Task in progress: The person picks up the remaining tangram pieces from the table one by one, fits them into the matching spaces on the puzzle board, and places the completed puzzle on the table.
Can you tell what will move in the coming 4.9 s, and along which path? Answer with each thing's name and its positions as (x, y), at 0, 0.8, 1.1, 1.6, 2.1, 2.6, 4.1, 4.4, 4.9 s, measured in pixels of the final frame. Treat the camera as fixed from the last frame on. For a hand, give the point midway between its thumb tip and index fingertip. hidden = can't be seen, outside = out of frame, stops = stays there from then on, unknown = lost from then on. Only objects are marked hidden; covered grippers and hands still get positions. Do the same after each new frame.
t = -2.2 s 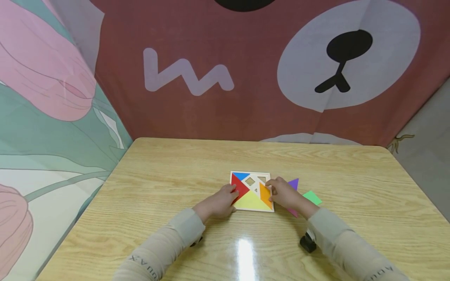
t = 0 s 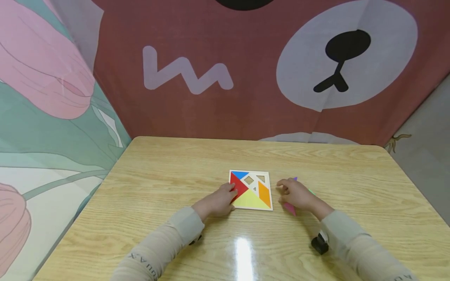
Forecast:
right hand: (280, 193) (288, 193) (291, 194) (297, 193) (302, 194) (306, 195) (308, 196) (308, 196) (311, 194)

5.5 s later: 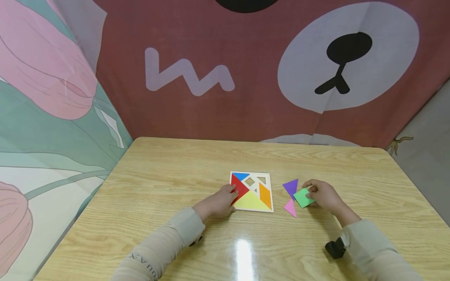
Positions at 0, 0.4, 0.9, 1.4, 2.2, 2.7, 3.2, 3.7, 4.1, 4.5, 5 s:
green square tangram piece: (304, 197) (300, 196) (293, 192) (285, 190) (278, 187) (273, 186) (269, 185) (264, 185) (260, 183) (258, 181) (255, 181)
right hand: (307, 192) (303, 190) (297, 187) (292, 185) (284, 183) (280, 182) (276, 181) (270, 181) (267, 179) (265, 178) (261, 177)

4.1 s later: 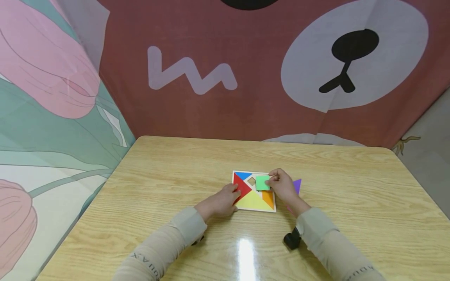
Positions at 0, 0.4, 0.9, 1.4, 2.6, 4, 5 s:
green square tangram piece: (263, 183) (261, 181) (258, 180) (256, 180) (252, 180) stops
right hand: (270, 179) (268, 178) (264, 177) (262, 178) (258, 180) (254, 178) (253, 180)

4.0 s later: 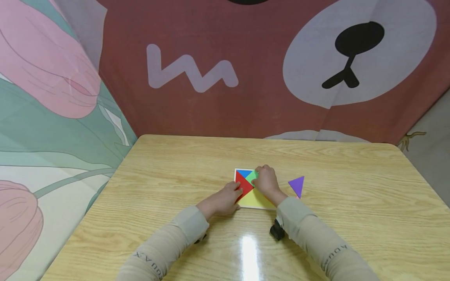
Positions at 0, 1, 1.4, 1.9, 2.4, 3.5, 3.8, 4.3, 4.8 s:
right hand: (256, 176) (255, 178) (255, 177) (258, 177) (262, 177) (275, 186) (282, 190) (290, 198) (294, 203)

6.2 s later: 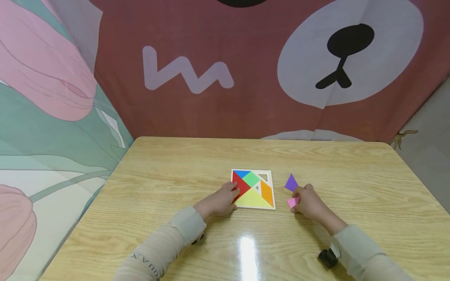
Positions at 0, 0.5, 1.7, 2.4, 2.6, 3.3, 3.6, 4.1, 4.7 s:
small pink triangle tangram piece: (292, 203) (291, 202) (270, 188) (264, 186) (263, 186) (260, 186) stops
right hand: (295, 205) (295, 200) (275, 185) (268, 182) (267, 182) (262, 183) (261, 184) (259, 186) (259, 187)

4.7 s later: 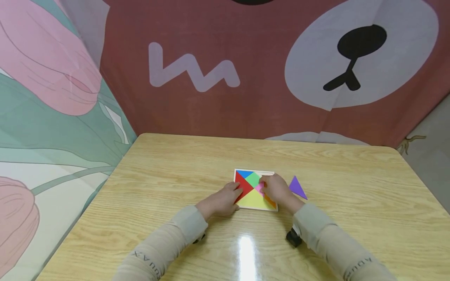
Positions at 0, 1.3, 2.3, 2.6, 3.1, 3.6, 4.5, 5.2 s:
right hand: (262, 188) (263, 190) (280, 186) (286, 185) (294, 187) (299, 187) (298, 191) (297, 192)

